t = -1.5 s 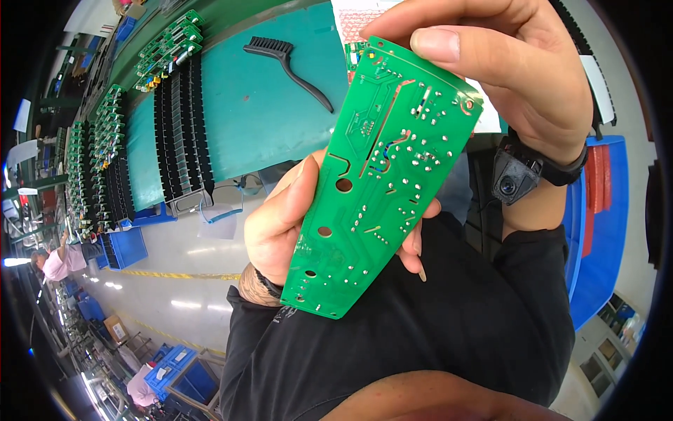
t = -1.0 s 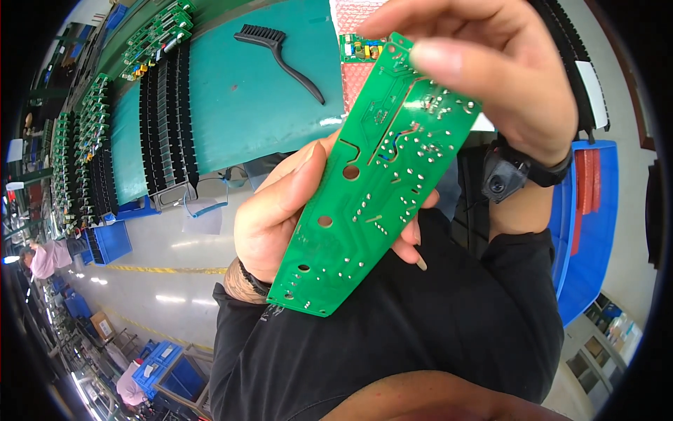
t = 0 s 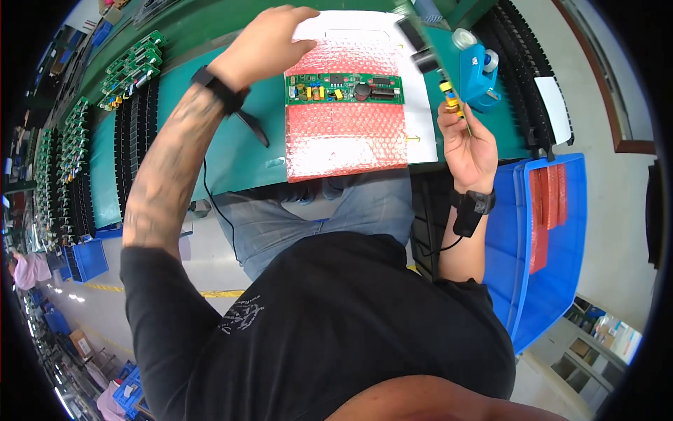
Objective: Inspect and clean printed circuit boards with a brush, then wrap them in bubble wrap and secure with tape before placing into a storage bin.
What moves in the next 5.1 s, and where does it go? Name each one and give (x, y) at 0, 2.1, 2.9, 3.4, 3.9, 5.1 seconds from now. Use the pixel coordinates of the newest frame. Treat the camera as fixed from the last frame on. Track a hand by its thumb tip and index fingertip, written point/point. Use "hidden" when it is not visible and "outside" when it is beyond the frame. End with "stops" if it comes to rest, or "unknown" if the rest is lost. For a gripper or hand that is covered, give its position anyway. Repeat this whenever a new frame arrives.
green printed circuit board: (434, 53) (379, 73) (330, 68) (314, 86) (322, 87) (341, 64)
pink bubble wrap sheet: (345, 116) (348, 135) (345, 131) (343, 135) (343, 134) (346, 129)
left hand: (309, 42)/(318, 14) (328, 107)/(341, 75) (304, 106)/(300, 101) (290, 115)/(298, 105) (289, 108)/(292, 89) (310, 70)/(305, 55)
right hand: (465, 110)/(446, 94) (372, 119)/(359, 108) (376, 82)/(363, 55) (364, 96)/(346, 58) (363, 103)/(342, 62) (381, 93)/(387, 70)

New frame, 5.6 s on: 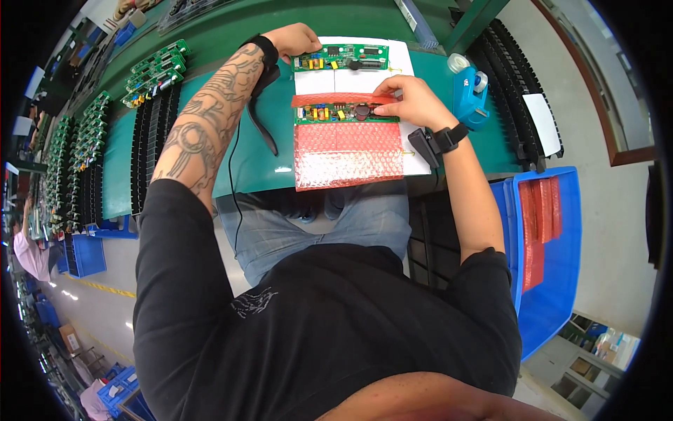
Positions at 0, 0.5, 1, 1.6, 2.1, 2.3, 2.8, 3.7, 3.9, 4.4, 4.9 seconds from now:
left hand: (324, 47)/(317, 48) (346, 94)/(350, 86) (345, 75)/(345, 70) (348, 72)/(347, 66) (349, 74)/(348, 68) (350, 91)/(349, 87) (343, 142)/(351, 125) (326, 132)/(322, 116) (323, 131)/(322, 113) (323, 131)/(324, 106) (322, 126)/(328, 103)
right hand: (378, 113)/(377, 95) (379, 122)/(382, 98) (363, 126)/(360, 111) (361, 124)/(359, 107) (359, 128)/(356, 115) (361, 130)/(358, 116) (383, 140)/(386, 121) (378, 135)/(394, 126) (383, 136)/(394, 124) (359, 59)/(359, 42) (366, 69)/(369, 58)

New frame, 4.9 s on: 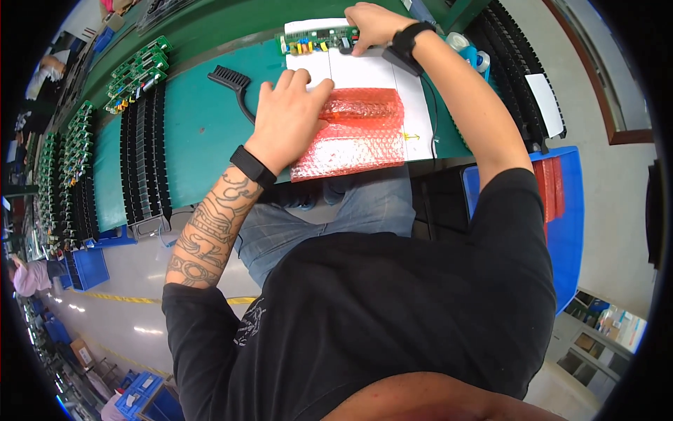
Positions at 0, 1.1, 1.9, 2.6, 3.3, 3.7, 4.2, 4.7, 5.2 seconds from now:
green printed circuit board: (324, 42) (337, 91) (347, 99) (350, 115) (356, 111) (355, 113) (352, 129) (352, 155) (363, 121)
pink bubble wrap sheet: (352, 124) (355, 134) (346, 136) (345, 148) (351, 138) (349, 140) (348, 142) (354, 134) (360, 121)
left hand: (318, 114)/(323, 89) (311, 128)/(312, 124) (314, 119)/(323, 85) (321, 126)/(327, 89) (327, 117)/(332, 92) (329, 116)/(333, 95) (331, 129)/(333, 102) (329, 144)/(338, 121) (335, 110)/(354, 79)
right hand: (360, 50)/(362, 39) (366, 112)/(354, 72) (367, 110)/(354, 80) (372, 122)/(367, 98) (375, 116)/(373, 91) (366, 118)/(364, 92) (369, 129)/(368, 104) (376, 147)/(367, 111) (384, 110)/(375, 80)

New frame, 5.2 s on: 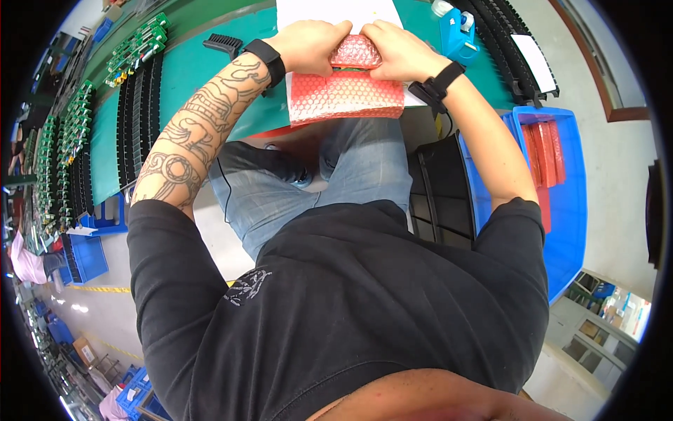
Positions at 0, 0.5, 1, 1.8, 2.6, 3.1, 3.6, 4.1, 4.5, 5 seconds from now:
pink bubble wrap sheet: (349, 76) (349, 69) (348, 73) (349, 72) (351, 73) (365, 71) (359, 64) (366, 68) (347, 62) (367, 71)
white and green utility knife: (449, 68) (449, 68) (449, 68) (449, 68) (449, 68) (449, 68) (449, 68) (448, 64) (442, 57) (430, 43)
left hand: (325, 65)/(342, 36) (334, 68)/(336, 37) (335, 61)/(327, 36) (303, 39)/(293, 32) (323, 48)/(313, 30) (352, 68)/(353, 43) (353, 60)/(352, 35) (350, 58)/(362, 35) (345, 54)/(366, 32) (345, 68)/(358, 42)
right hand: (373, 65)/(362, 38) (368, 64)/(364, 40) (371, 66)/(367, 42) (369, 71)/(396, 30) (374, 74)/(378, 48) (388, 91)/(412, 83) (380, 91)/(405, 99) (429, 75)/(445, 68) (451, 71)/(449, 51) (425, 64)/(428, 48)

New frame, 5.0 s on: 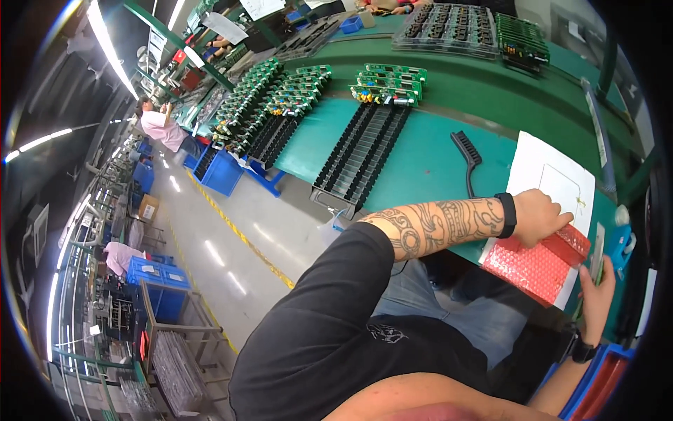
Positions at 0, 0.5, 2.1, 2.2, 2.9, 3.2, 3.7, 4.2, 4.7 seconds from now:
pink bubble wrap sheet: (547, 253) (543, 243) (561, 229) (561, 227) (558, 224) (555, 221) (551, 236) stops
white and green utility knife: (597, 256) (591, 235) hidden hidden hidden (541, 238) (578, 272) (604, 270) (587, 285)
left hand: (535, 239)/(556, 223) (536, 238)/(561, 214) (512, 215)/(540, 217) stops
right hand: (585, 269)/(594, 254) (576, 241)/(588, 235) (530, 240)/(526, 230) (529, 239)/(526, 230) (525, 239)/(521, 232) (535, 249)/(529, 233) (576, 282)/(567, 262) (602, 294)/(601, 261) (584, 270)/(596, 234)

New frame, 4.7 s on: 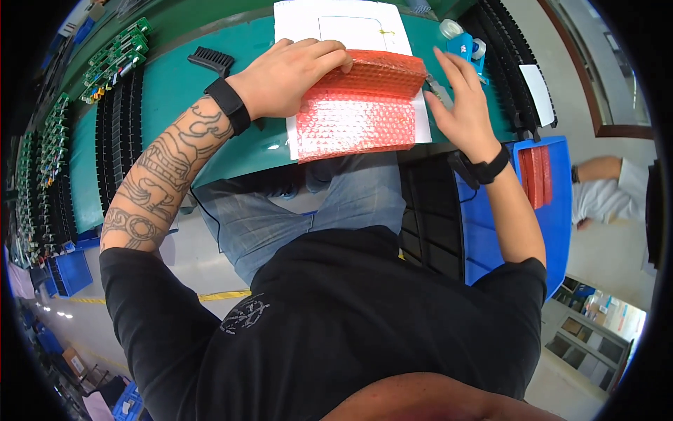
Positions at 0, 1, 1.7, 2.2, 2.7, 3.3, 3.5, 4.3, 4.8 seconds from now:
pink bubble wrap sheet: (363, 79) (342, 62) (354, 56) (343, 56) (354, 62) (352, 58) (361, 56) stops
pink bubble wrap offcut: (355, 126) (352, 131) (318, 177) stops
strip of clear tape: hidden hidden hidden hidden hidden hidden hidden (473, 55) (484, 65)
left hand: (304, 86)/(341, 67) (326, 91)/(328, 88) (327, 57)/(331, 53) (322, 54)/(319, 54) (327, 60)/(332, 56) stops
right hand: (434, 95)/(428, 54) (378, 69)/(364, 49) (366, 69)/(349, 50) (364, 64)/(357, 44) (360, 63)/(353, 41) (375, 47)/(378, 33) (474, 48)/(473, 53) (473, 56)/(473, 64) (486, 69)/(483, 81)

